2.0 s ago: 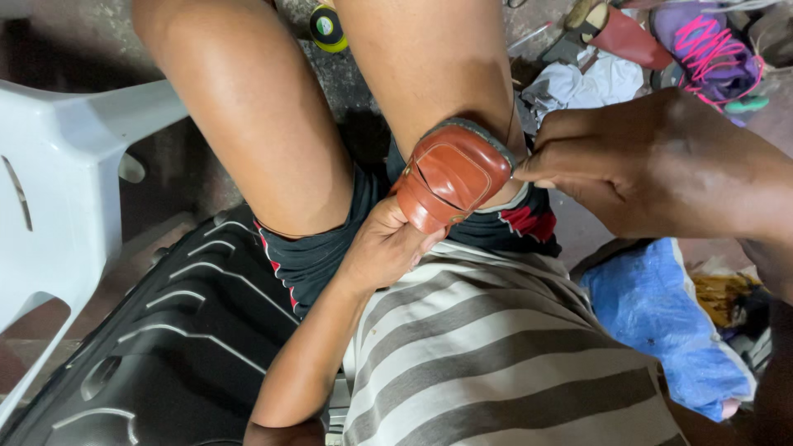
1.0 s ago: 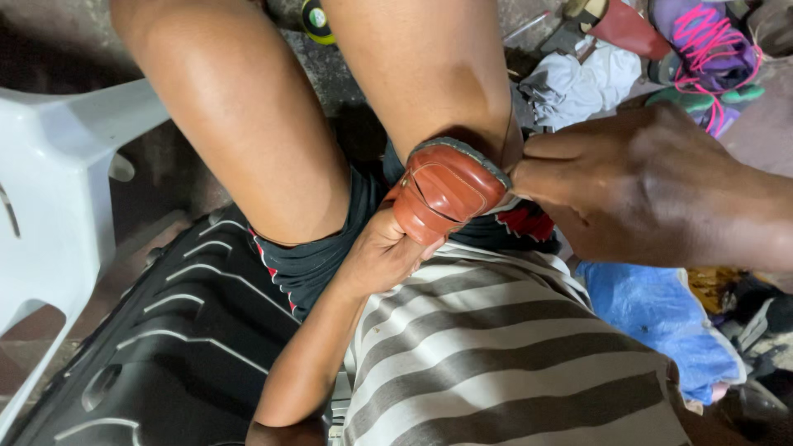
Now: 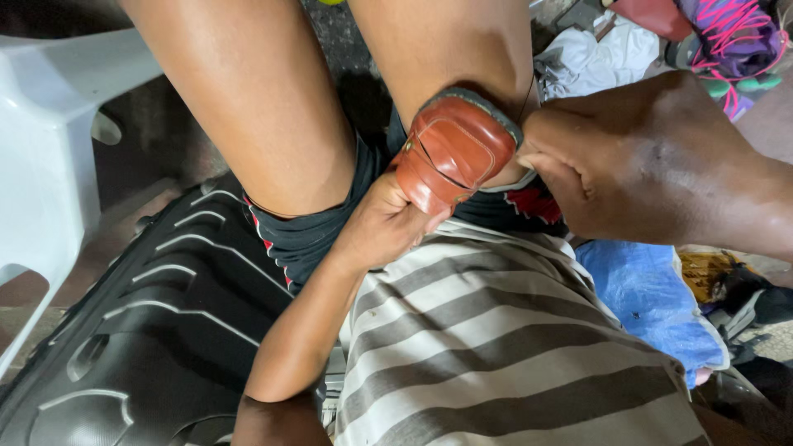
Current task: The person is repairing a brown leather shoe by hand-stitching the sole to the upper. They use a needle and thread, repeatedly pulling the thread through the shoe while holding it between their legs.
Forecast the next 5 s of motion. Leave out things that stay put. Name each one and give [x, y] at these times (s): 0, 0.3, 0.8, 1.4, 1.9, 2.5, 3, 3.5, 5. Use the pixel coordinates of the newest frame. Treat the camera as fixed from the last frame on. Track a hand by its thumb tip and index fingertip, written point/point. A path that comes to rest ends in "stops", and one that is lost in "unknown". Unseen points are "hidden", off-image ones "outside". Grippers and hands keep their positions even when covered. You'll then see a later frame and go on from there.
brown leather loafer: [454, 154] [439, 147] [434, 159] [426, 170] [435, 159] [442, 156] [436, 158] [427, 158] [409, 165]
stitching awl with wooden handle: hidden hidden hidden [550, 103] [559, 154] [561, 148] [544, 94] hidden [500, 137]
dark stitching thread: [527, 97] [527, 97] [531, 82] [506, 130] [516, 158] [516, 165] [523, 126] [517, 219] hidden
left hand: [450, 198]/[450, 210] [438, 194]/[443, 205] [430, 202]/[427, 223] [377, 226]/[402, 190] [509, 194]/[519, 172] [494, 217]/[548, 159] [527, 210]/[555, 148] [542, 211]/[537, 127] [335, 245]/[313, 282]
right hand: [543, 150]/[559, 159] [545, 162]/[536, 160] [531, 171]/[531, 157] [550, 128]/[622, 89] [543, 191]/[607, 140] [526, 182]/[527, 175] [556, 73]/[544, 76] [576, 138]/[571, 102] [434, 174]/[435, 68]

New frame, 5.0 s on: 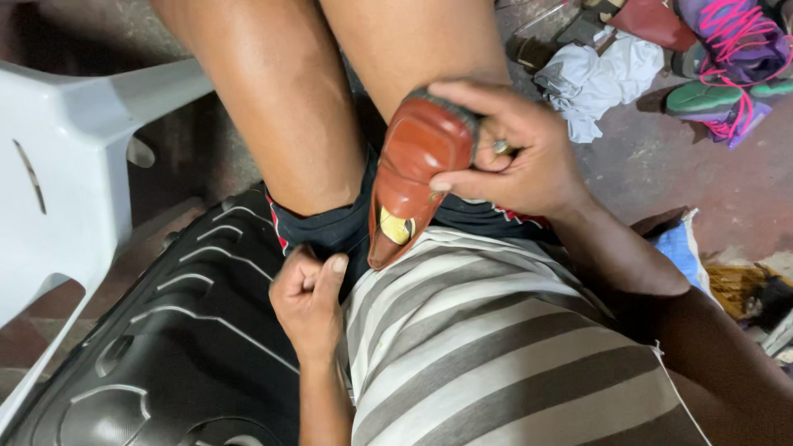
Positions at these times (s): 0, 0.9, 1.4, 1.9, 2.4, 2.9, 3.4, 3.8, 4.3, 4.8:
brown leather loafer: [415, 173] [419, 164] [423, 168] [432, 152] [402, 162] [393, 170] [391, 178] [402, 186] [457, 230] [479, 270]
stitching awl with wooden handle: [502, 147] [502, 124] [507, 135] [515, 126] [512, 170] [482, 148] [524, 79] [510, 67] [567, 163] [576, 176]
dark stitching thread: hidden hidden hidden [527, 35] [467, 132] [454, 141] [502, 49] [539, 60] [611, 80] [688, 138]
left hand: [343, 249]/[321, 285] [301, 283]/[311, 299] [236, 296]/[196, 294] [391, 199]/[362, 188] [372, 206]/[361, 240] [369, 217]/[352, 246] [399, 214]/[388, 227] [398, 215]/[385, 239] [435, 260]/[442, 235] [461, 304]/[469, 231]
right hand: [439, 183]/[441, 83] [444, 164]/[452, 90] [459, 169]/[464, 84] [459, 163]/[466, 75] [484, 219]/[495, 90] [450, 186]/[461, 168] [521, 113]/[504, 132] [476, 90]/[487, 114] [530, 188]/[502, 164] [522, 182]/[508, 183]

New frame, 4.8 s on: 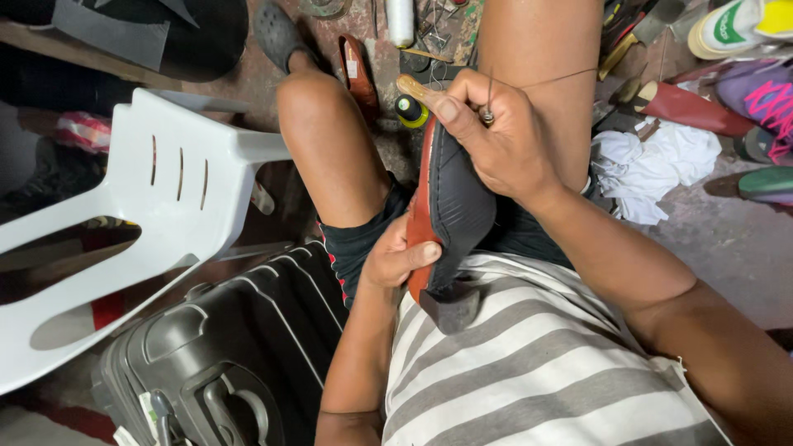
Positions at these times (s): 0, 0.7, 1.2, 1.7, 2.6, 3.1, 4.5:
brown leather loafer: [446, 211] [432, 215] [425, 200] [433, 189] [485, 176] [493, 167] [515, 178]
stitching awl with wooden handle: [487, 114] [603, 133] [421, 148] [428, 131] hidden hidden [649, 144]
dark stitching thread: [551, 79] [532, 134] hidden hidden hidden hidden hidden
left hand: [439, 252]/[459, 207] [398, 262]/[434, 209] [393, 248]/[423, 216] [402, 235]/[427, 211] [462, 224]/[467, 208] [457, 217]/[493, 162] [382, 170]/[381, 168]
right hand: [438, 105]/[450, 128] [599, 88]/[587, 96] [439, 155]/[422, 129] [454, 141]/[425, 119] [565, 158]/[522, 138] [559, 140]/[550, 138] [620, 167]/[600, 155]

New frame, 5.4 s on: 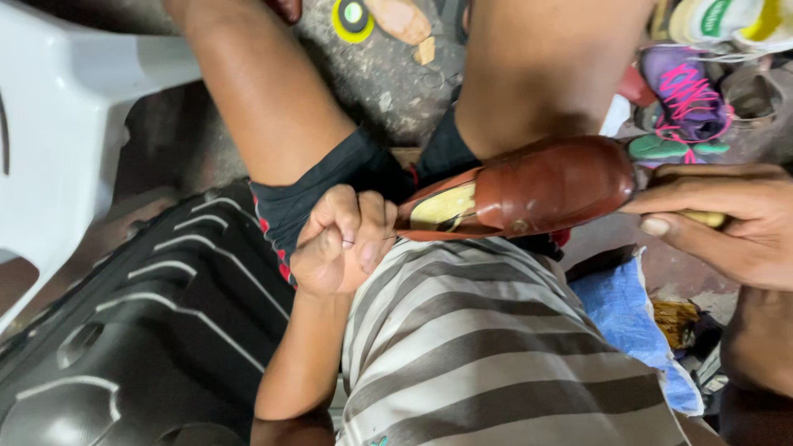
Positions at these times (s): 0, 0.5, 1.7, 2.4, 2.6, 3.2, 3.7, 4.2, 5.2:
brown leather loafer: [520, 192] [519, 199] [502, 220] [504, 220] [500, 212] [478, 212] [496, 193] [496, 213] [496, 221]
stitching awl with wooden handle: [696, 217] [629, 226] hidden hidden hidden hidden [591, 202] hidden hidden
dark stitching thread: [415, 234] hidden hidden hidden hidden hidden hidden hidden [592, 205]
left hand: [347, 233]/[355, 242] [485, 219]/[498, 227] [490, 246]/[478, 261] [490, 249]/[489, 260] [483, 239]/[487, 248] [467, 234]/[450, 250] [478, 229]/[472, 247] [476, 239]/[471, 255] [453, 260]/[477, 249]
right hand: [652, 220]/[629, 203] [640, 238]/[610, 210] [596, 249]/[588, 236] [594, 260]/[585, 245] [585, 250]/[580, 238] [565, 244]/[559, 232] [602, 242]/[593, 211] [595, 237]/[612, 228] [604, 229]/[691, 220]

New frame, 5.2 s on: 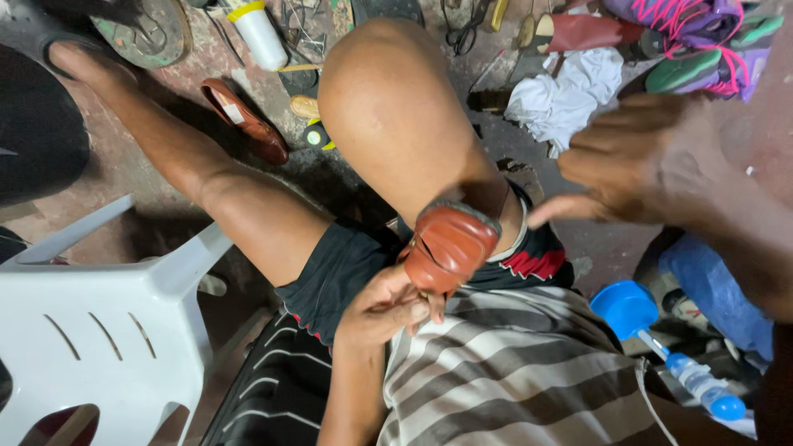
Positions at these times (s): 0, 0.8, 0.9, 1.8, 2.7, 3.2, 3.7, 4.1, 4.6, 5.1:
brown leather loafer: [449, 248] [426, 241] [417, 240] [443, 205] [426, 218] [417, 218] [419, 227] [410, 278] [392, 278] [389, 239]
stitching awl with wooden handle: hidden hidden [573, 189] [551, 216] [539, 218] [495, 235] [461, 176] [405, 189] [435, 216] [462, 241]
dark stitching thread: [506, 204] [488, 223] [487, 241] [501, 228] [499, 244] [483, 245] [442, 274] [440, 270] [437, 267] [435, 264]
left hand: [419, 302]/[446, 278] [395, 245]/[400, 247] [387, 251]/[382, 252] [465, 249]/[470, 247] [487, 257]/[473, 245] [472, 262]/[462, 253] [443, 292]/[441, 281] [419, 361]/[410, 357] [373, 315]/[374, 278] [444, 262]/[401, 279]
right hand: [531, 218]/[606, 174] [549, 211]/[621, 157] [540, 231]/[613, 177] [532, 259]/[575, 207] [518, 260]/[568, 204] [499, 250]/[499, 215] [422, 213]/[397, 185] [383, 235]/[369, 238] [399, 209]/[390, 197] [441, 267]/[425, 247]

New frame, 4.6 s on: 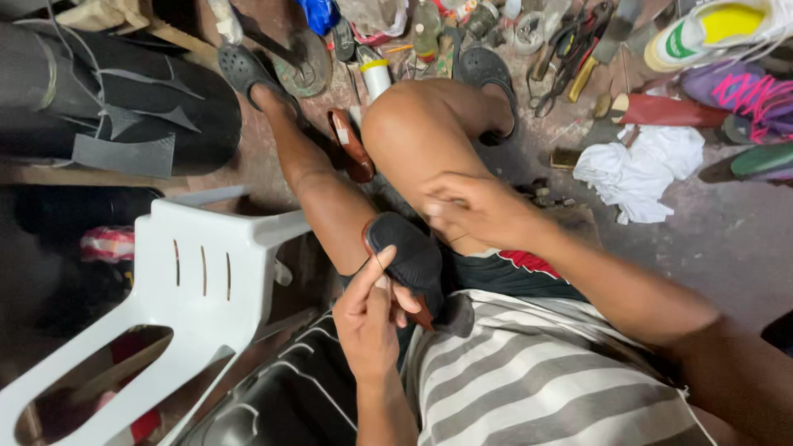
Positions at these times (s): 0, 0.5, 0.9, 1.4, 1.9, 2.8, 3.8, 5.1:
brown leather loafer: [409, 266] [418, 239] [418, 238] [412, 231] [415, 251] [472, 218] [474, 222] [444, 233]
stitching awl with wooden handle: [452, 222] [470, 250] [549, 93] [513, 146] [468, 213] [506, 146] [504, 152] [472, 174]
dark stitching thread: [441, 258] [444, 263] [449, 266] [459, 208] [433, 225] [518, 151] [516, 152] [463, 164]
left hand: [384, 284]/[393, 257] [453, 266]/[415, 267] [446, 265]/[399, 262] [436, 259]/[377, 202] [386, 260]/[370, 241] [447, 256]/[442, 230] [416, 244]/[414, 227] [366, 279]/[347, 253]
right hand: [433, 220]/[430, 212] [448, 266]/[441, 248] [540, 94]/[544, 89] [542, 214]/[525, 193] [459, 236]/[440, 188] [492, 183]/[487, 127] [494, 193]/[490, 136] [465, 214]/[439, 154]

